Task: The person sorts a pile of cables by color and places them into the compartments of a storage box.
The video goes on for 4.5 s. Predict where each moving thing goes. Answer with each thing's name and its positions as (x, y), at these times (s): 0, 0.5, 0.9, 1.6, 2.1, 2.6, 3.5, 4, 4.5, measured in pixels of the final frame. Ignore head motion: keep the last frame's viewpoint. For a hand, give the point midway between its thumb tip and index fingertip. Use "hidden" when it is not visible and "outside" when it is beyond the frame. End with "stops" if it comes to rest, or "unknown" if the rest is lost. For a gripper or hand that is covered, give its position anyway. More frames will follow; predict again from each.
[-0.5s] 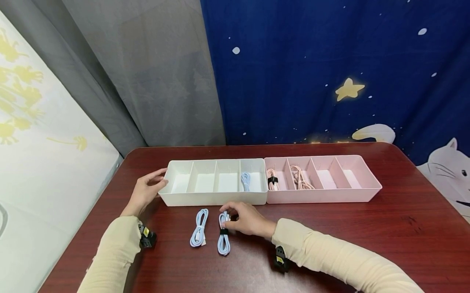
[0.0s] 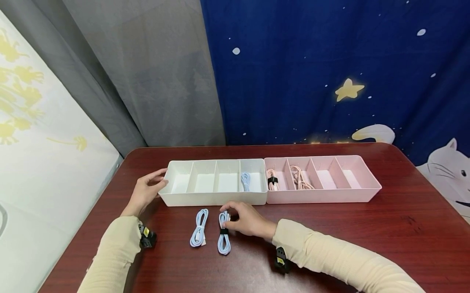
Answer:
light blue coiled cable with black strap: (224, 233) (224, 233) (225, 233) (226, 232) (226, 230) (228, 226) (227, 211) (226, 196) (225, 185)
right hand: (217, 219) (217, 219) (218, 218) (219, 216) (219, 215) (220, 211) (220, 195) (220, 181) (220, 169)

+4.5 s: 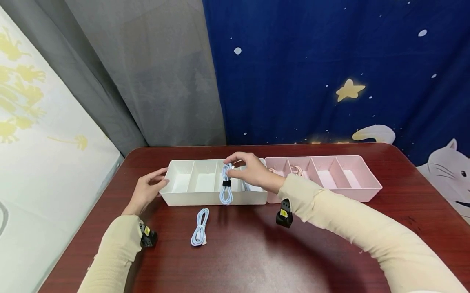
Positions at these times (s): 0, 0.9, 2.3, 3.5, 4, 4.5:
light blue coiled cable with black strap: (226, 184) (227, 170) (226, 176) (222, 177) stops
right hand: (221, 169) (223, 157) (219, 164) (216, 168) stops

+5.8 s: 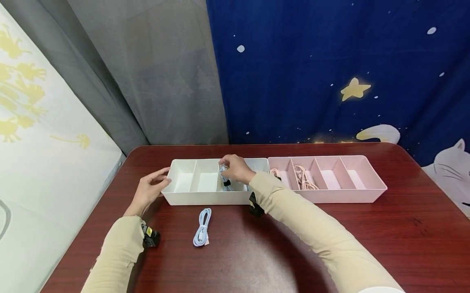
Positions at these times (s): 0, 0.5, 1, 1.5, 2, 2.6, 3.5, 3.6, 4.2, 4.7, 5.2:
right hand: (216, 169) (218, 169) (219, 170) (217, 174) (213, 181) (206, 189) (199, 210) (199, 211) (202, 216) stops

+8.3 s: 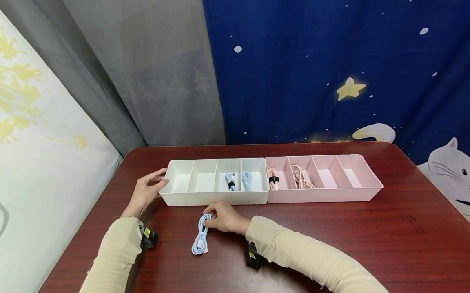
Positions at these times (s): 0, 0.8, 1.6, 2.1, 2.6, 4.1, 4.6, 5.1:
light blue coiled cable: (202, 234) (207, 236) (209, 236) (210, 237) (211, 237) (207, 223) (206, 216) (203, 204)
right hand: (199, 220) (201, 220) (203, 221) (203, 221) (203, 220) (199, 206) (198, 199) (195, 188)

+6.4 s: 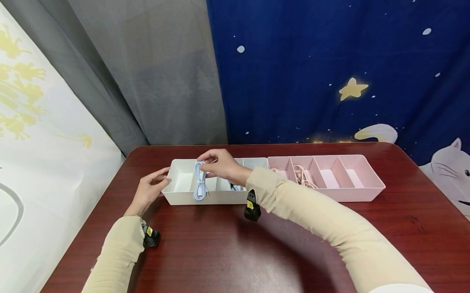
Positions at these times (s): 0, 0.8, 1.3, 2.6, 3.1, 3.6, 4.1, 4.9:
light blue coiled cable: (201, 181) (201, 171) (200, 171) (201, 177) stops
right hand: (194, 166) (196, 156) (195, 156) (195, 166) (194, 168) stops

